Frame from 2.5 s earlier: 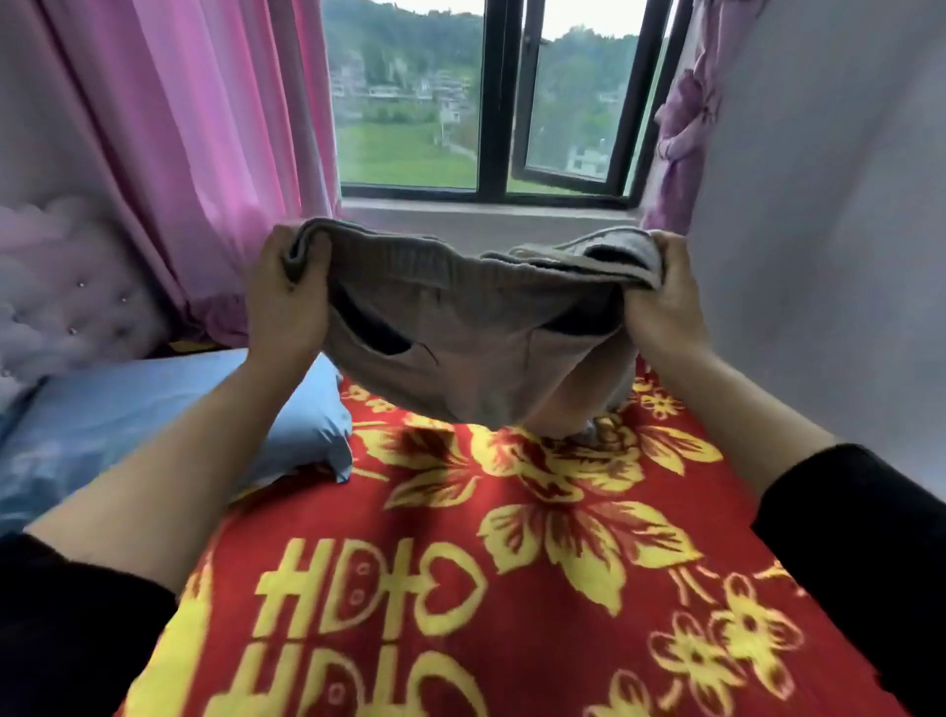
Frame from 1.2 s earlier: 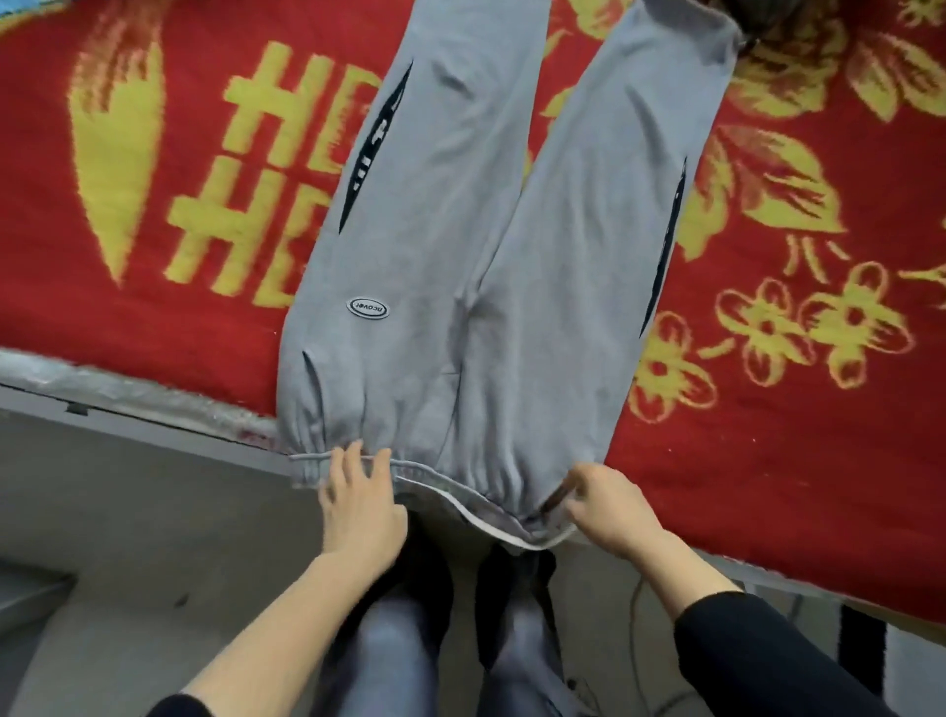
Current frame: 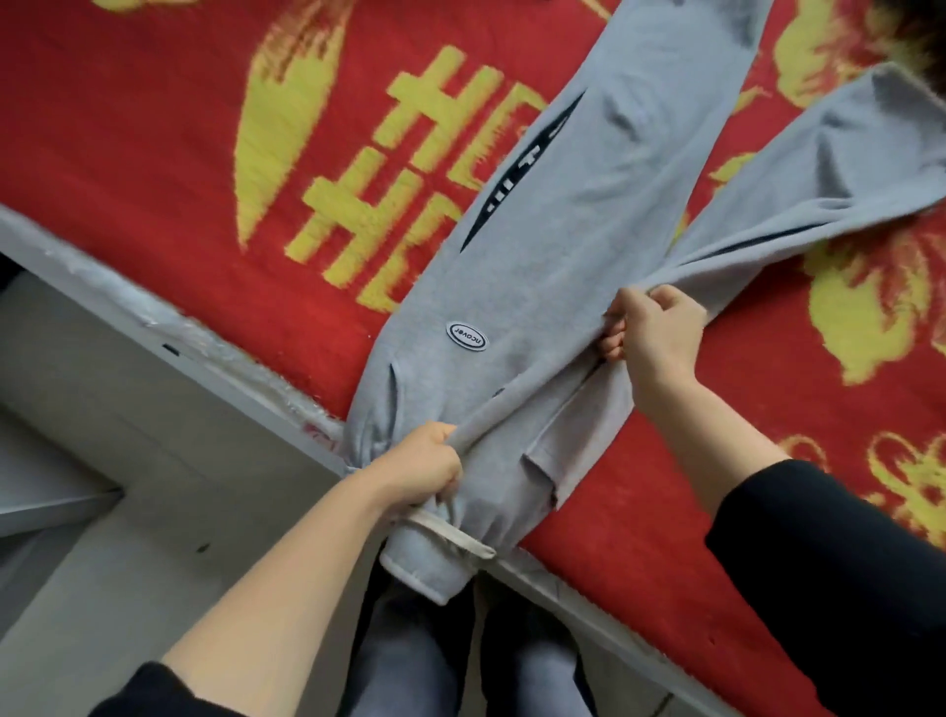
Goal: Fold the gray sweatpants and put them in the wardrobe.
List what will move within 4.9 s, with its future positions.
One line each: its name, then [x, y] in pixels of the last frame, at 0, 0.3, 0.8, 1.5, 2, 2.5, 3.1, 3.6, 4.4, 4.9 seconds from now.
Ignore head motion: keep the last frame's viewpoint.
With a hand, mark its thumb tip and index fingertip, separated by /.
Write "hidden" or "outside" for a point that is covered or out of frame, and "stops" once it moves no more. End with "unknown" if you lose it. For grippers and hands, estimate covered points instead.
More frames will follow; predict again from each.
gray sweatpants: [569, 303] [528, 263] [557, 244] [607, 217] [596, 166] [572, 200] [541, 258] [517, 289] [408, 599] [526, 329]
left hand: [438, 484]/[452, 466] [335, 428]/[353, 418] [480, 280]/[477, 237] [601, 231]/[588, 216] [525, 140]/[531, 136] [519, 166]/[511, 152] [435, 297]/[417, 280] [367, 410]/[372, 388] outside/[261, 676] [457, 211]/[446, 228]
right hand: [613, 308]/[630, 315] [443, 291]/[439, 281] [618, 242]/[619, 241] [843, 143]/[861, 154] outside [589, 170]/[612, 132] [553, 342]/[606, 351] [442, 494]/[458, 476] outside [699, 325]/[630, 334]

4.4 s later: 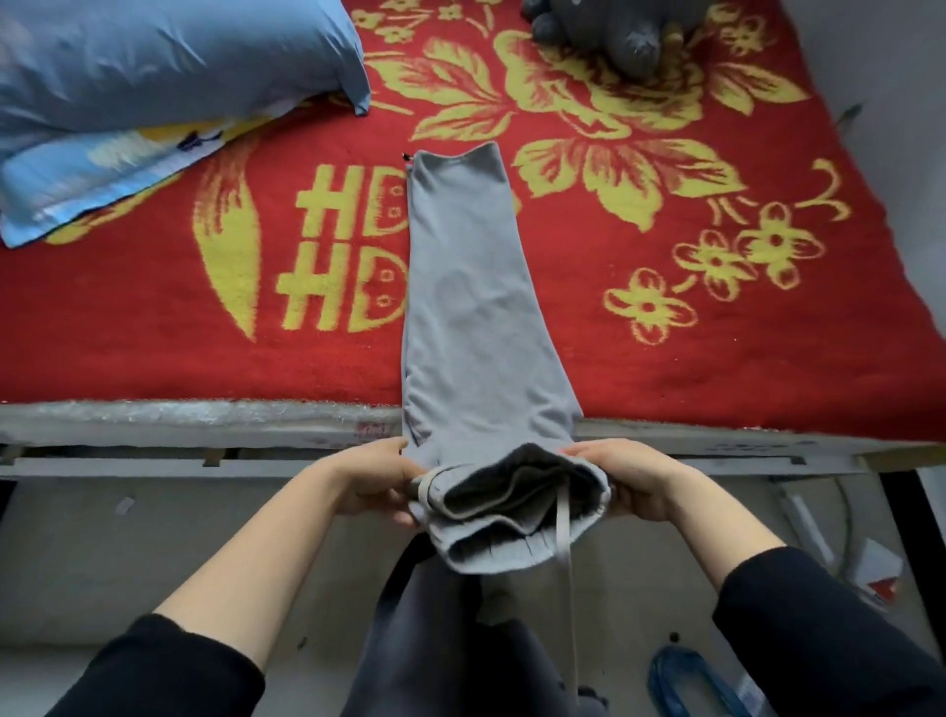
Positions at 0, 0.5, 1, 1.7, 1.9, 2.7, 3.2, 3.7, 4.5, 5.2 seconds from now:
gray sweatpants: [485, 377] [466, 250] [465, 233] [464, 234] [466, 244] [476, 264] [481, 248] [473, 263] [466, 306] [320, 532]
left hand: [435, 487]/[437, 467] [405, 216]/[407, 222] [408, 153]/[419, 167] [461, 288]/[465, 272] [459, 339]/[456, 313] [443, 318]/[439, 320] [448, 230]/[439, 250] [444, 220]/[450, 207] [443, 303]/[432, 289] [305, 572]/[272, 541]
right hand: [559, 468]/[543, 467] [537, 211]/[513, 232] [499, 172]/[490, 176] [503, 275]/[505, 263] [505, 346]/[499, 301] [518, 295]/[536, 307] [523, 232]/[535, 236] [492, 220]/[488, 219] [489, 289]/[490, 272] [349, 500]/[334, 479]

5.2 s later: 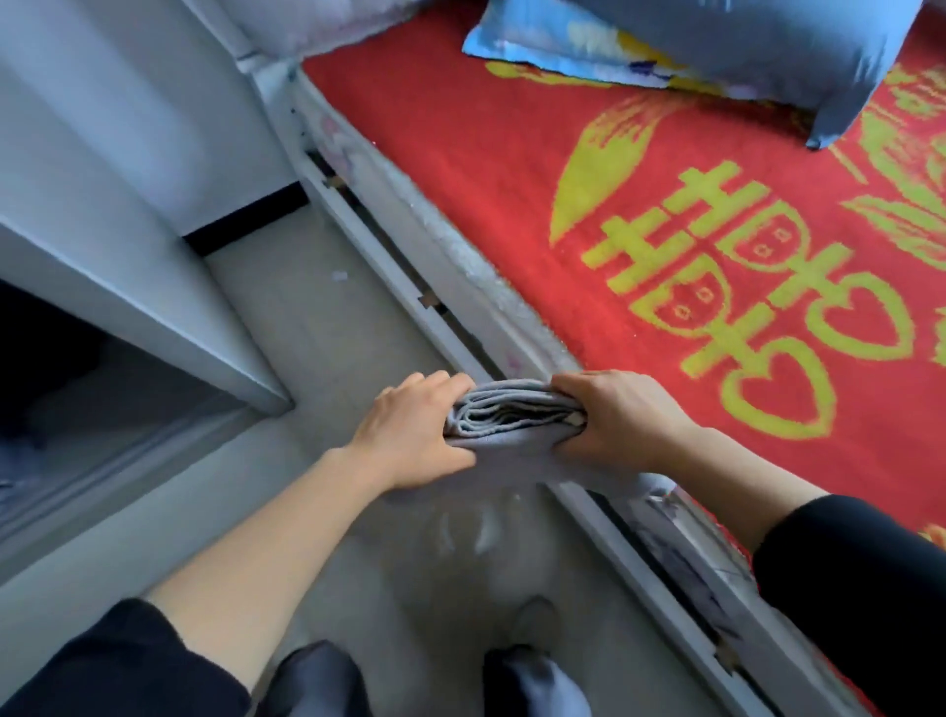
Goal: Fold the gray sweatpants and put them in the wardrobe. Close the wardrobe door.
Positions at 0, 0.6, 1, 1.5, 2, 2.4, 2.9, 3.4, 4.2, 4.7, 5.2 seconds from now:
gray sweatpants: [513, 436] outside outside [37, 409] [76, 406] outside outside hidden hidden hidden hidden
left hand: [474, 452]/[471, 401] outside outside [14, 448]/[5, 420] [55, 459]/[60, 434] outside outside unknown
right hand: [562, 439]/[570, 409] outside outside [100, 411]/[74, 399] [124, 419]/[109, 407] outside outside unknown

